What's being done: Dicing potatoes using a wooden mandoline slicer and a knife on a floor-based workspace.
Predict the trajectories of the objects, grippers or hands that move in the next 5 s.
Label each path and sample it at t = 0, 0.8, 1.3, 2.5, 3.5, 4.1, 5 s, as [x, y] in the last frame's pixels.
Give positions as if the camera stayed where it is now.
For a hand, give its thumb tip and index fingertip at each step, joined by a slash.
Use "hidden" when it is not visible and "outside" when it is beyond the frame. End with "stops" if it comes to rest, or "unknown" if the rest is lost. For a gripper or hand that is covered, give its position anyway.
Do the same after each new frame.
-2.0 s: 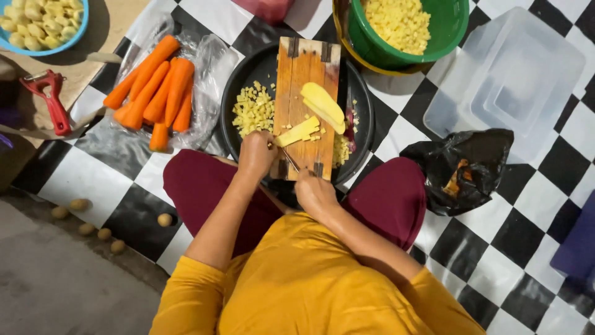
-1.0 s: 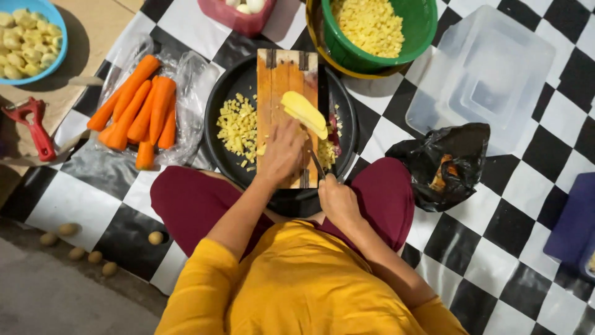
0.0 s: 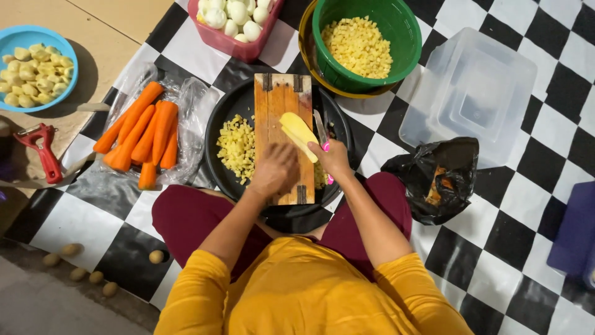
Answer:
small knife with pink handle: [322, 132] [290, 136] [292, 143] [297, 156] [298, 172] [272, 140] [273, 149]
long peeled potato slice: [297, 140] [266, 134] [277, 146] [281, 147] [279, 146] stops
long peeled potato slice: [300, 131] [283, 138] [288, 125] stops
left hand: [297, 163]/[298, 155] [270, 138]/[266, 140] [275, 148]/[258, 140] [272, 151]/[266, 131] [269, 146]/[267, 133] [270, 149]/[263, 135] [265, 145]/[262, 143]
right hand: [311, 145]/[322, 157] [287, 161]/[298, 148] [295, 153]/[304, 154] [305, 179]/[306, 181] [305, 204]/[314, 191] [279, 151]/[278, 162] [278, 160]/[280, 169]

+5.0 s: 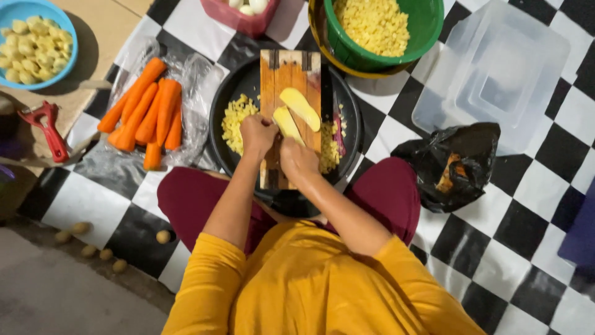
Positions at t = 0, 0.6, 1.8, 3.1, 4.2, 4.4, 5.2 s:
small knife with pink handle: [282, 133] [325, 159] [305, 135] [300, 135] [301, 150] [296, 144] [292, 148]
long peeled potato slice: [288, 126] [288, 124] [291, 134] stops
left hand: [274, 128]/[270, 126] [296, 132]/[277, 116] [287, 149]/[282, 134] [291, 125]/[283, 129] [286, 148]/[281, 136] [281, 152]/[279, 136] [277, 152]/[273, 140]
right hand: [287, 144]/[288, 154] [333, 181]/[338, 186] [313, 156]/[314, 158] [309, 156]/[311, 160] [310, 170]/[313, 171] [305, 165]/[309, 167] [301, 167]/[306, 172]

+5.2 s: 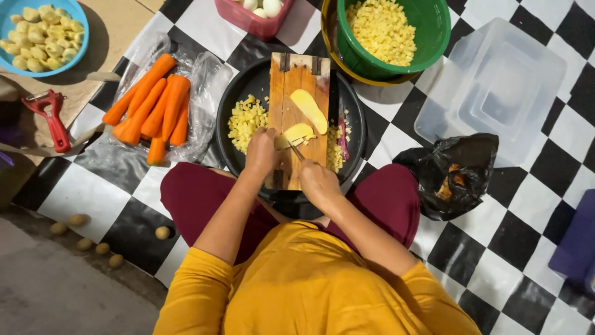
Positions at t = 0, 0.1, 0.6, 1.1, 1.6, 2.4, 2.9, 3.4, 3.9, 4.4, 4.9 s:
small knife with pink handle: [295, 150] [303, 164] [292, 138] [292, 140] [290, 142] [297, 160] [292, 159] [285, 151] [345, 137] [340, 110] [279, 162]
long peeled potato slice: [310, 110] [310, 110] [310, 110] [310, 110] [310, 110] [310, 110] [310, 110] [310, 110] [310, 110] [322, 112] [222, 132]
left hand: [279, 153]/[276, 140] [278, 151]/[274, 141] [287, 150]/[284, 135] [284, 152]/[280, 140] [283, 152]/[280, 140] [281, 151]/[278, 149] [275, 151]/[274, 152] [278, 151]/[273, 151] [282, 152]/[272, 145] [303, 125]/[294, 126] [213, 125]/[213, 122]
right hand: [303, 168]/[307, 174] [311, 181]/[316, 185] [299, 158]/[303, 162] [302, 159]/[302, 162] [301, 158]/[299, 163] [308, 176]/[313, 180] [304, 178]/[305, 187] [290, 166]/[294, 172] [337, 149]/[341, 154] [324, 126]/[333, 133] [288, 172]/[297, 169]

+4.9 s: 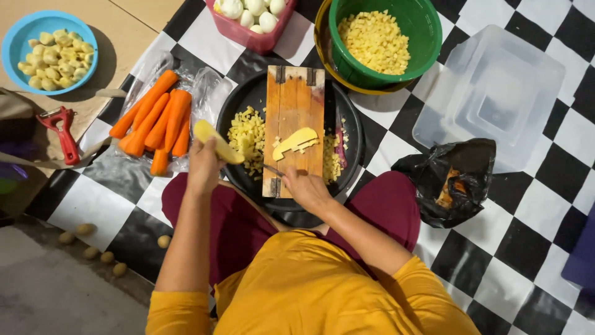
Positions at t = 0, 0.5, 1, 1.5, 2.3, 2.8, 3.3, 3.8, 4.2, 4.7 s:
small knife with pink handle: [274, 170] [294, 130] [300, 126] [290, 138] [311, 179] [284, 139] [306, 176] [280, 138] [307, 185] [276, 139]
long peeled potato slice: [296, 141] [301, 123] [306, 117] [312, 126] stops
long peeled potato slice: [218, 143] [257, 152] [269, 150] [281, 141] [285, 148] [282, 140] [287, 147] [285, 137] [289, 146] [284, 137]
left hand: [210, 138]/[211, 135] [246, 147]/[242, 144] [260, 148]/[254, 141] [283, 155]/[280, 133] [280, 147]/[274, 130] [279, 145]/[281, 134] [276, 146]/[274, 134] [278, 140]/[278, 140] [274, 144]/[276, 150] [273, 145]/[275, 144]
right hand: [283, 180]/[293, 177] [300, 141]/[310, 141] [307, 137]/[316, 137] [294, 163]/[299, 163] [317, 199]/[321, 200] [287, 140]/[288, 156] [315, 196]/[316, 197] [286, 147]/[285, 161] [317, 203]/[318, 206] [284, 152]/[283, 158]

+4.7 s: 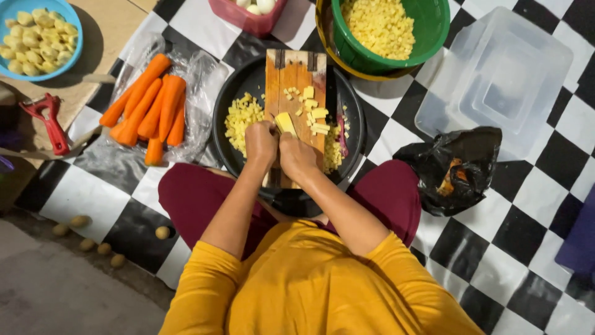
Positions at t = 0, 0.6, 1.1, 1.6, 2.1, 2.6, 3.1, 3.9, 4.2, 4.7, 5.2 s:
small knife with pink handle: [277, 128] [316, 168] [321, 154] [299, 125] [312, 144] [307, 143] [295, 129] [299, 141] [292, 138] [291, 137] [295, 135]
long peeled potato slice: [285, 126] [290, 140] [292, 129] [291, 127] [293, 129] [294, 129] [293, 128] [292, 130] [292, 129] [290, 132] [295, 128]
left hand: [274, 133]/[276, 133] [298, 134]/[269, 115] [287, 143]/[287, 103] [290, 136]/[287, 120] [290, 142]/[288, 121] [288, 140]/[286, 123] [286, 138]/[281, 124] [284, 147]/[279, 129] [280, 134]/[277, 128] [284, 127]/[276, 132] [288, 145]/[280, 128]
right hand: [286, 142]/[284, 147] [321, 191]/[328, 195] [326, 174]/[332, 181] [308, 147]/[310, 149] [319, 168]/[323, 166] [312, 164]/[312, 162] [304, 151]/[307, 154] [310, 160]/[312, 165] [301, 158]/[302, 164] [300, 158]/[302, 163] [306, 156]/[310, 159]

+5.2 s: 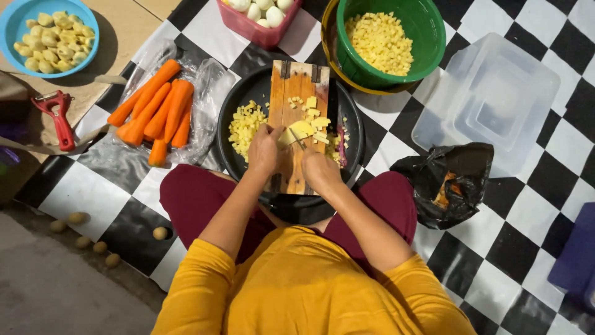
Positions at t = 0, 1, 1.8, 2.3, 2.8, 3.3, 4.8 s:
small knife with pink handle: [297, 139] [303, 152] [288, 138] [282, 141] [291, 148] [298, 154] [283, 147]
left hand: [289, 148]/[282, 131] [287, 148]/[279, 139] [285, 140]/[273, 137] [280, 148]/[275, 139] [284, 151]/[279, 140] [282, 148]/[277, 147] [273, 147]/[274, 153]
right hand: [307, 159]/[310, 163] [313, 170]/[314, 171] [295, 154]/[298, 159] [294, 155]/[295, 160] [300, 169]/[305, 170] [306, 173]/[311, 176] [294, 166]/[295, 168]

